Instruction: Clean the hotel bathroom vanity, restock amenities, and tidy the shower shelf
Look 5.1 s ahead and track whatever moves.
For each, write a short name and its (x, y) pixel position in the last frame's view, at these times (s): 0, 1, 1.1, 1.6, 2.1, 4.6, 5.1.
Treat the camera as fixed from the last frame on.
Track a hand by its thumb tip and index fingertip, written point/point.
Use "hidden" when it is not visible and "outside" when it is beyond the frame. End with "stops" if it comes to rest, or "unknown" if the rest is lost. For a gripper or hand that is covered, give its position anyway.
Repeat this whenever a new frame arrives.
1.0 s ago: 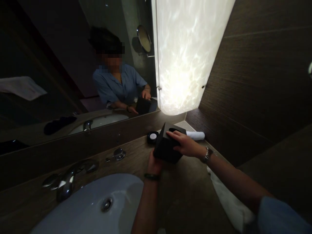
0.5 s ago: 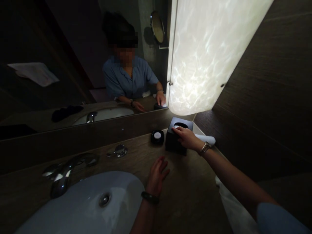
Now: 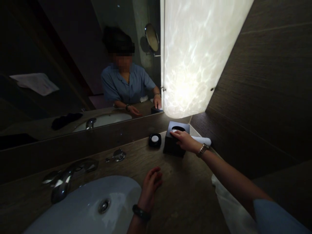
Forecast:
white paper tissue: hidden hidden hidden hidden (180, 131) outside (243, 141)
left hand: (159, 171)/(158, 169) (159, 164)/(157, 162) (161, 155)/(159, 153) (170, 134)/(173, 131) (177, 134)/(177, 134) outside (179, 141)/(182, 131)
right hand: (178, 143)/(169, 133) (178, 134)/(177, 134) (176, 135)/(173, 132) (176, 132)/(173, 132) (182, 128)/(180, 131) outside (259, 148)/(259, 151)

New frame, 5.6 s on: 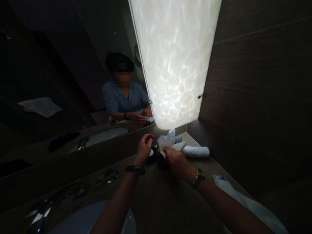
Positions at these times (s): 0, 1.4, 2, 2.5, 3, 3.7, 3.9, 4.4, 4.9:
white square washcloth: (241, 201) (241, 201) (241, 201) outside outside outside outside outside outside
left hand: (154, 138)/(155, 135) (163, 145)/(165, 143) (164, 142)/(165, 143) (175, 207)/(168, 190) outside (190, 178)/(185, 163) (177, 200)/(171, 183) outside/(158, 217) unknown
right hand: (166, 155)/(162, 154) (168, 138)/(168, 137) (179, 143)/(182, 131) outside/(226, 229) outside outside outside outside unknown

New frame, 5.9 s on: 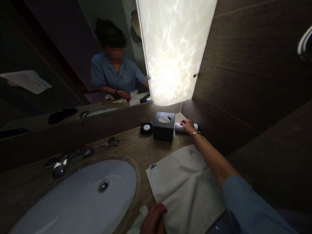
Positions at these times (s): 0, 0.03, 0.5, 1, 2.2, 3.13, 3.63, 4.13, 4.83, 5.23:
white square washcloth: (188, 189) (188, 189) (188, 189) (188, 189) (182, 192) (190, 205) (189, 199) (194, 175) (190, 166) (187, 162)
left hand: (160, 217)/(167, 212) (160, 217)/(167, 212) (159, 209)/(166, 205) (157, 205)/(165, 202) (155, 177)/(151, 172) (190, 185)/(184, 182) outside/(187, 230) (184, 161)/(184, 165) (183, 172)/(182, 172) (179, 164)/(178, 159)
right hand: (181, 124)/(180, 124) (182, 123)/(181, 124) (178, 126)/(178, 127) (244, 200)/(238, 200) (231, 201)/(230, 205) (192, 178)/(189, 169) (202, 193)/(192, 183) (208, 191)/(206, 180) (201, 172)/(199, 173) (195, 173)/(191, 166)

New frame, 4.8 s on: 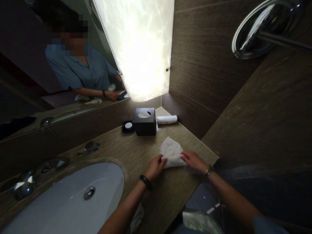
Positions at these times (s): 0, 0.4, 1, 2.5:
white square washcloth: (172, 154) (168, 150) (165, 135) (139, 156)
left hand: (166, 160)/(165, 161) (162, 154)/(161, 151) (161, 136)/(162, 133) unknown
right hand: (182, 157)/(180, 158) (176, 159)/(173, 154) (169, 133)/(168, 133) (142, 229)/(142, 213)

